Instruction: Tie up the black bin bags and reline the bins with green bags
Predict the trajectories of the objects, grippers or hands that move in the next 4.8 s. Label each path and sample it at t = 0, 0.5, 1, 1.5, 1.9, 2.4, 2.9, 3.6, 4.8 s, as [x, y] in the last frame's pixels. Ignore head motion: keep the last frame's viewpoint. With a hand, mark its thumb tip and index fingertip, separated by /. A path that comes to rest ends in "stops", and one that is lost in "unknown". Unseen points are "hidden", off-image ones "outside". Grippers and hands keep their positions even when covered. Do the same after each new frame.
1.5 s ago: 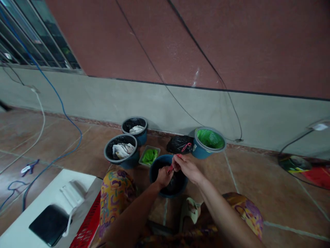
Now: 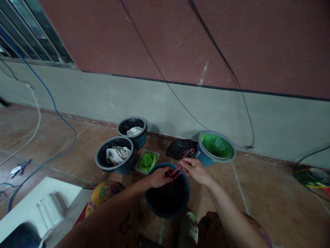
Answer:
left hand: [171, 181]/[176, 175] [169, 166]/[168, 173] [173, 180]/[174, 184] [174, 175]/[173, 182] [171, 170]/[172, 176] [170, 180]/[175, 180] [173, 175]/[175, 175] [170, 171]/[173, 175] [171, 170]/[169, 175]
right hand: [179, 160]/[180, 168] [186, 159]/[185, 161] [175, 162]/[176, 167] [178, 160]/[181, 158] [173, 179]/[173, 185] [180, 178]/[174, 177] [174, 175]/[168, 172] [177, 170]/[176, 174] [177, 173]/[177, 177]

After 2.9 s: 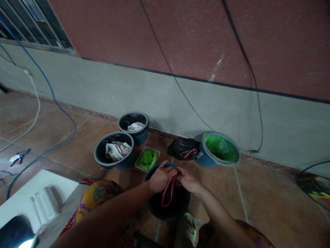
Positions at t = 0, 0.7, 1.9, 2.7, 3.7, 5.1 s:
left hand: [175, 178]/[178, 178] [173, 173]/[175, 178] [173, 172]/[171, 177] [177, 178]/[175, 176] [170, 178]/[174, 178] [167, 177]/[167, 179]
right hand: [176, 178]/[170, 174] [179, 172]/[178, 176] [179, 175]/[179, 180] [178, 181]/[168, 172] [178, 177]/[172, 177] [182, 181]/[179, 183]

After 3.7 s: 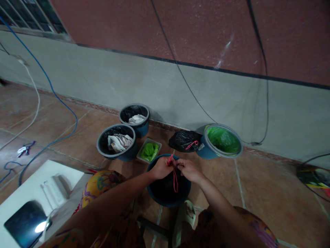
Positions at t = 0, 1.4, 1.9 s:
left hand: [172, 168]/[175, 168] [169, 167]/[169, 169] [170, 170]/[168, 168]
right hand: [179, 167]/[173, 167] [183, 171]/[180, 172] [183, 171]/[182, 173]

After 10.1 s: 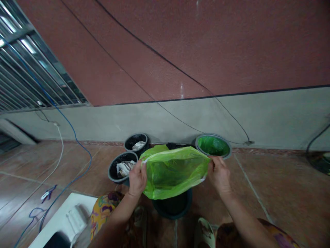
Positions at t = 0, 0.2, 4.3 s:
green bin bag: [174, 172] [171, 176] [165, 191]
left hand: [144, 166]/[146, 162] [149, 178]/[152, 179] [159, 192]/[161, 182]
right hand: [210, 164]/[204, 161] [205, 177]/[201, 178] unknown

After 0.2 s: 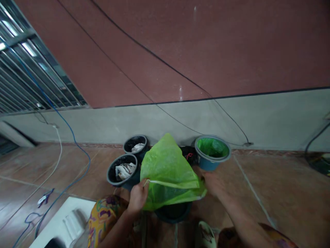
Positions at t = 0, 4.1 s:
green bin bag: [170, 176] [164, 191]
left hand: [148, 178]/[151, 179] [158, 192]/[160, 182]

